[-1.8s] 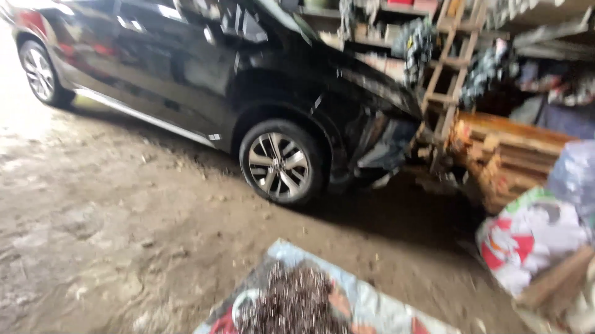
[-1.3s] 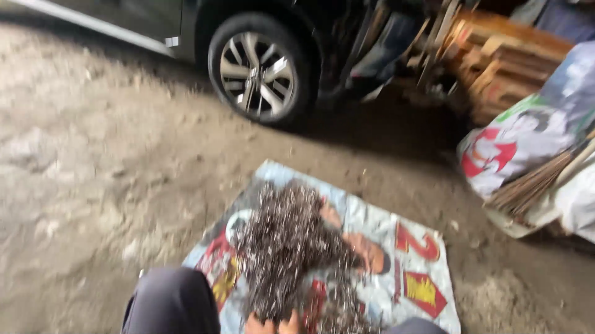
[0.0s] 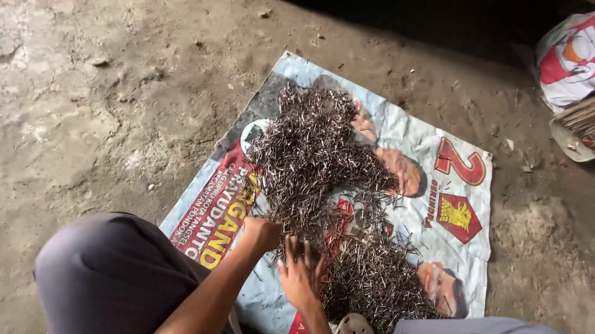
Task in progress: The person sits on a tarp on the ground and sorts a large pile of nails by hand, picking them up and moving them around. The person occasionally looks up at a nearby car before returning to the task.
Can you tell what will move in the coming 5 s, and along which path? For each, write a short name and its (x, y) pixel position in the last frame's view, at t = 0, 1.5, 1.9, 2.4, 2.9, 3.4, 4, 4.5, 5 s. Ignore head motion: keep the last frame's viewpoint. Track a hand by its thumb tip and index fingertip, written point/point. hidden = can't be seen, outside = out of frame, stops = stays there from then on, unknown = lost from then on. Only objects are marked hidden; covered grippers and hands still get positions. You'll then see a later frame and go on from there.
left hand: (272, 238)/(273, 233) (260, 267)/(274, 244) (267, 271)/(281, 245) (254, 278)/(265, 256) (243, 267)/(250, 252) (264, 263)/(282, 250) (271, 272)/(290, 256) (258, 267)/(268, 236) (261, 268)/(278, 242)
right hand: (277, 260)/(288, 236) (294, 272)/(296, 246) (307, 287)/(301, 251) (302, 282)/(298, 250) (306, 291)/(294, 251) (303, 286)/(293, 250) (305, 275)/(303, 245) (314, 276)/(309, 235) (313, 271)/(311, 232)

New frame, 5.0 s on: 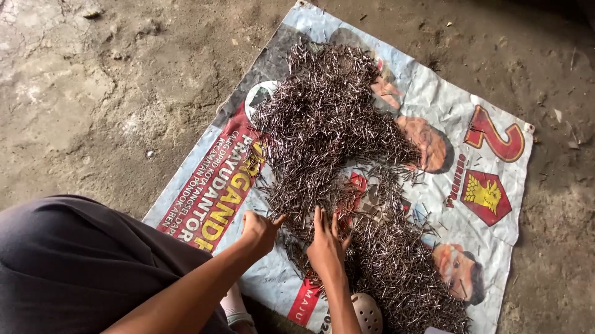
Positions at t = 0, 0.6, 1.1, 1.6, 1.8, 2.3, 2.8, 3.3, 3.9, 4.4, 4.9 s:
small bunch of nails: hidden hidden hidden hidden hidden hidden hidden hidden (306, 205) (321, 209) (347, 218)
left hand: (265, 241)/(283, 215) (261, 242)/(277, 218) (252, 259)/(270, 232) (249, 270)/(266, 250) (250, 266)/(266, 244) (258, 256)/(276, 234) (272, 241)/(289, 219) (270, 239)/(281, 223) (263, 241)/(275, 224) (270, 233)/(278, 224) (274, 226)/(276, 225)
right hand: (319, 247)/(318, 206) (304, 239)/(308, 203) (294, 280)/(286, 234) (306, 293)/(288, 251) (314, 280)/(301, 236) (299, 264)/(289, 226) (307, 255)/(298, 211) (305, 224)/(309, 201) (302, 208)/(302, 207) (317, 214)/(320, 213) (334, 221)/(337, 219)

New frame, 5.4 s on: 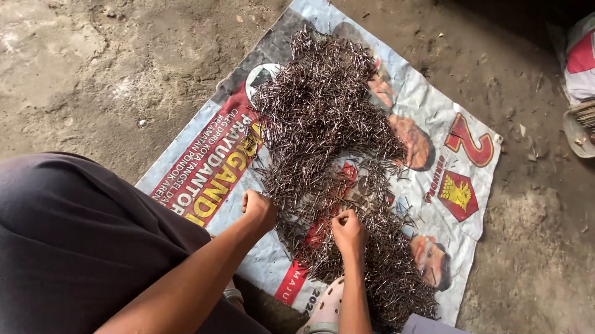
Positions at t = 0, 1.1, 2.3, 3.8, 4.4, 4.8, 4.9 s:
small bunch of nails: (341, 219) (315, 226) (279, 239) (278, 237) (281, 234) (292, 227) (301, 225)
left hand: (262, 216)/(255, 217) (262, 216)/(255, 219) (266, 218)/(258, 218) (265, 217)/(258, 219) (264, 218)/(257, 218) (264, 215)/(268, 211) (264, 215)/(268, 211)
right hand: (334, 223)/(334, 223) (311, 230)/(311, 231) (275, 245)/(278, 248) (274, 246)/(277, 247) (276, 240)/(279, 242) (287, 232)/(287, 230) (295, 226)/(295, 225)

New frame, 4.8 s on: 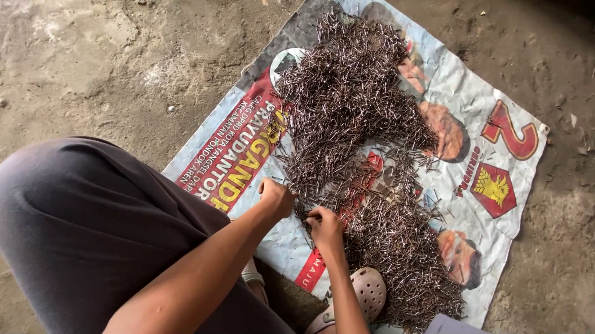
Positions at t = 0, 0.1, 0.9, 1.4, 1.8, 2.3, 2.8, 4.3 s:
small bunch of nails: (313, 216) (322, 214) (328, 216) (324, 214) (321, 202) (321, 212) (320, 204) (310, 203)
left hand: (286, 203)/(290, 199) (285, 203)/(290, 199) (284, 204)/(283, 203) (282, 207)/(281, 207) (278, 211)/(282, 212) (273, 213)/(286, 211) (269, 228)/(285, 222) (262, 221)/(278, 210)
right hand: (308, 221)/(308, 218) (316, 215)/(316, 215) (321, 219)/(321, 218) (318, 217)/(318, 214) (315, 206)/(314, 203) (317, 218)/(314, 217) (312, 209)/(311, 206) (304, 208)/(302, 209)

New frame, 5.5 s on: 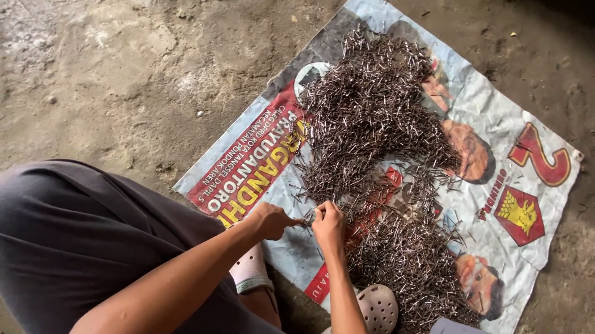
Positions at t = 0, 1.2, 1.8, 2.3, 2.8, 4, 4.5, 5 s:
small bunch of nails: (318, 212) (309, 202) (303, 211) (309, 217) (289, 211) (346, 217) (348, 207) (357, 235)
left hand: (278, 230)/(295, 222) (268, 217)/(269, 217) (263, 217)/(264, 218) (273, 215)/(286, 205) (268, 216)/(282, 208) (306, 207)/(321, 192) (310, 226)/(330, 218) (315, 228)/(306, 225)
right hand: (318, 213)/(317, 215) (309, 206)/(308, 209) (302, 214)/(305, 218) (307, 215)/(311, 218) (292, 214)/(294, 216) (341, 217)/(341, 217) (345, 208)/(341, 206) (361, 248)/(353, 247)

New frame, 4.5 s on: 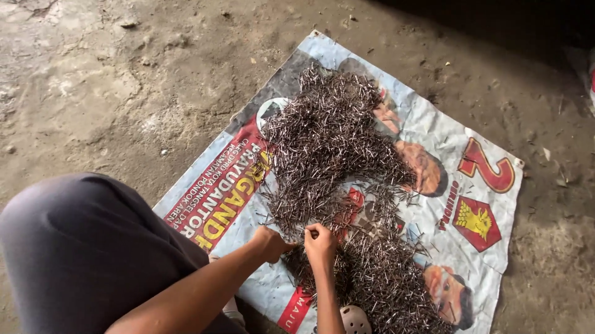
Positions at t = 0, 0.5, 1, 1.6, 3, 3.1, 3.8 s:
small bunch of nails: (311, 232) (322, 259) (315, 260) (307, 258) (374, 297) (365, 293) (324, 267)
left hand: (276, 255)/(297, 245) (283, 257)/(273, 255) (290, 244)/(284, 242) (290, 250)/(285, 242) (323, 265)/(333, 263) (319, 263)/(324, 259) (282, 252)/(293, 247)
right hand: (309, 233)/(305, 232) (327, 272)/(319, 272) (312, 262)/(310, 261) (306, 265)/(303, 258) (369, 294)/(372, 293) (360, 290)/(361, 289) (322, 274)/(318, 268)

